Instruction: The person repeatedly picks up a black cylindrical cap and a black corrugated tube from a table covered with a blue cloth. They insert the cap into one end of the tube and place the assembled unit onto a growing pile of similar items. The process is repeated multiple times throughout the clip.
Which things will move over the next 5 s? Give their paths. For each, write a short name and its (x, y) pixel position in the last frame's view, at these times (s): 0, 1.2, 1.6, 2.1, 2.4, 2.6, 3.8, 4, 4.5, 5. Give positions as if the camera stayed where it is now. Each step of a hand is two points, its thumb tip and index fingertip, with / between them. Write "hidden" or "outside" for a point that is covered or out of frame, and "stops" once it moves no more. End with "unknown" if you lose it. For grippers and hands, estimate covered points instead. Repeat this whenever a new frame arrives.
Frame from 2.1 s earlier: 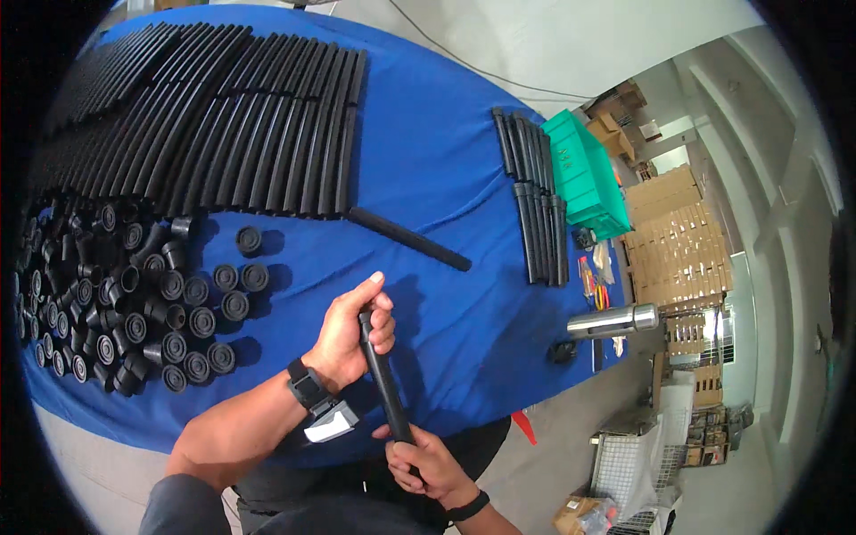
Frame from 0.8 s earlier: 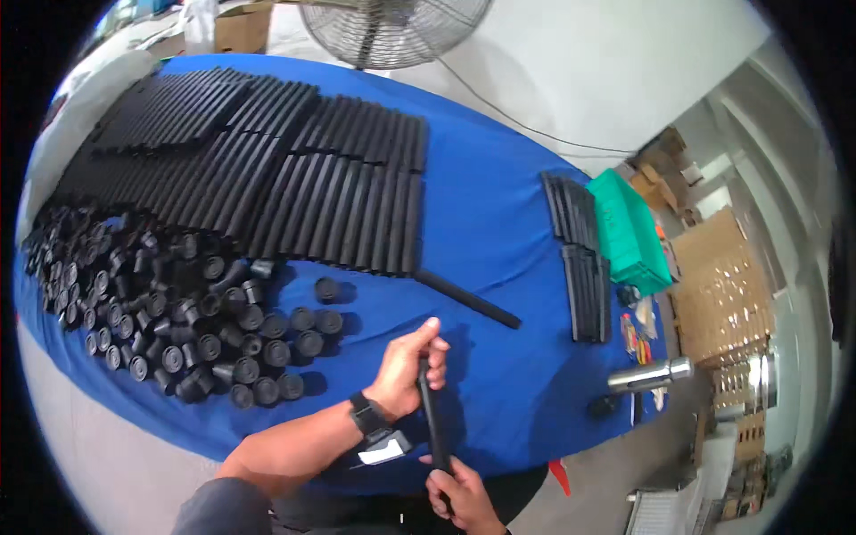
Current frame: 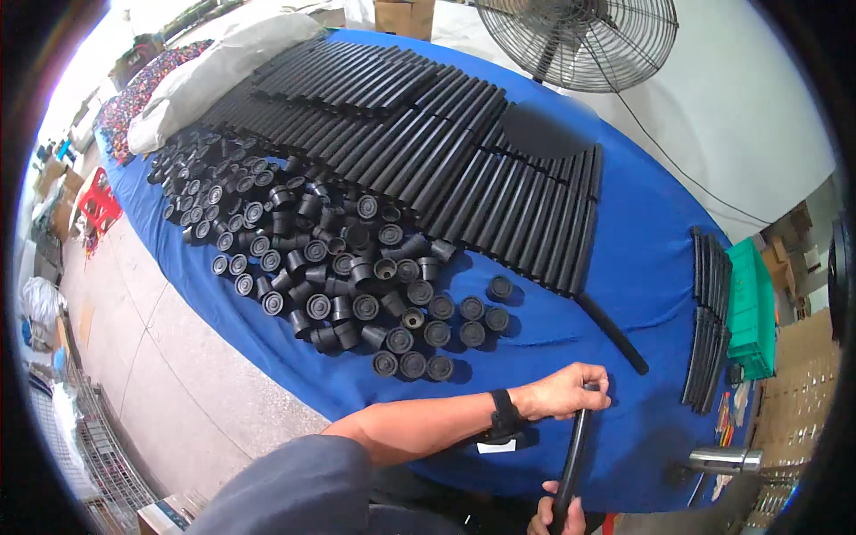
left hand: (612, 399)/(599, 400) (610, 401)/(602, 406) (604, 400)/(598, 402) (598, 400)/(592, 401) (597, 396)/(590, 399) (599, 396)/(593, 399) (605, 397)/(596, 399) (610, 398)/(602, 400) (604, 415)/(594, 405) (601, 421)/(590, 413)
right hand: (557, 482)/(546, 475) (570, 507)/(558, 497) (563, 499)/(529, 492) (547, 491)/(528, 482) (550, 492)/(525, 483) (561, 495)/(538, 488) (552, 493)/(539, 480) (571, 495)/(539, 486) (560, 492)/(547, 483) (566, 492)/(550, 486)

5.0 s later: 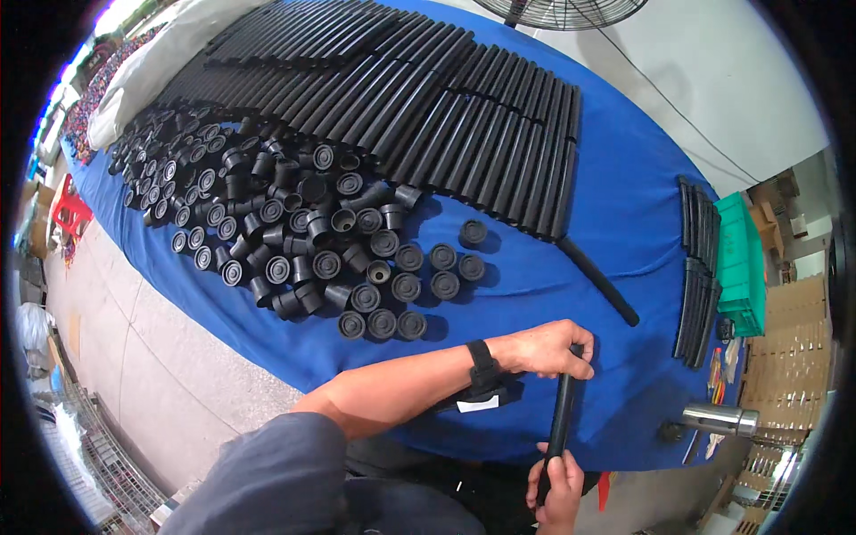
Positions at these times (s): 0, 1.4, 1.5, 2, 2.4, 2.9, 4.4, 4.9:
black plastic tube: (559, 424) (559, 428) (559, 428) (559, 427) (561, 430) (559, 416) (701, 318) (703, 325)
black cylindrical cap: (575, 352) (578, 353) (577, 353) (580, 352) (580, 352) (576, 350) (707, 282) (710, 281)
right hand: (558, 454)/(541, 447) (572, 457)/(541, 452) (573, 457)/(542, 452) (570, 453)/(539, 443) (565, 457)/(540, 455) (549, 458)/(539, 450) (691, 336)/(706, 341) (634, 320)/(650, 296)

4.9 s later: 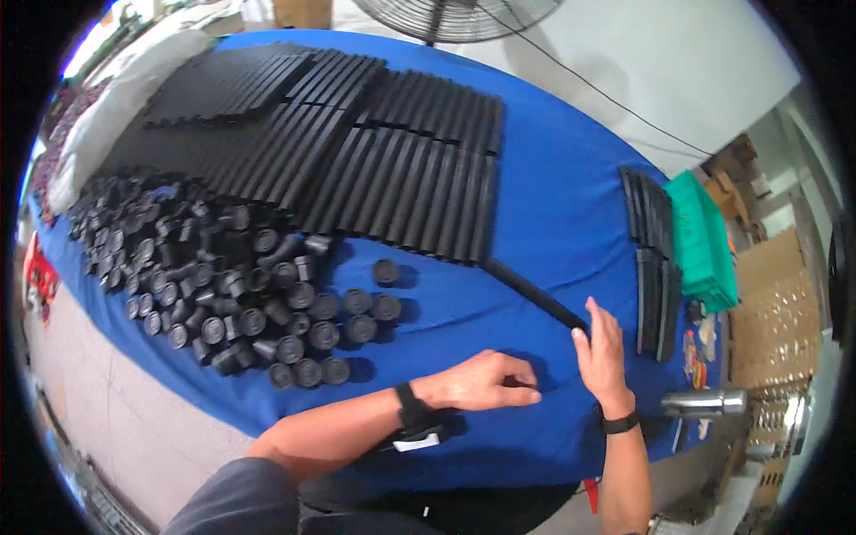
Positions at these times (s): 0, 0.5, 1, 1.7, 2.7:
black plastic tube: (535, 294) (561, 365) (575, 399) stops
black cylindrical cap: hidden hidden hidden (264, 269) (500, 384)
left hand: (533, 399)/(528, 388) (541, 393)/(519, 400) (524, 397)/(514, 395) (265, 285)/(277, 252) (540, 359)/(546, 361)
right hand: (585, 328)/(599, 300) (570, 392)/(569, 373) (569, 408)/(559, 394) (567, 413)/(559, 400) (554, 429)/(549, 405)

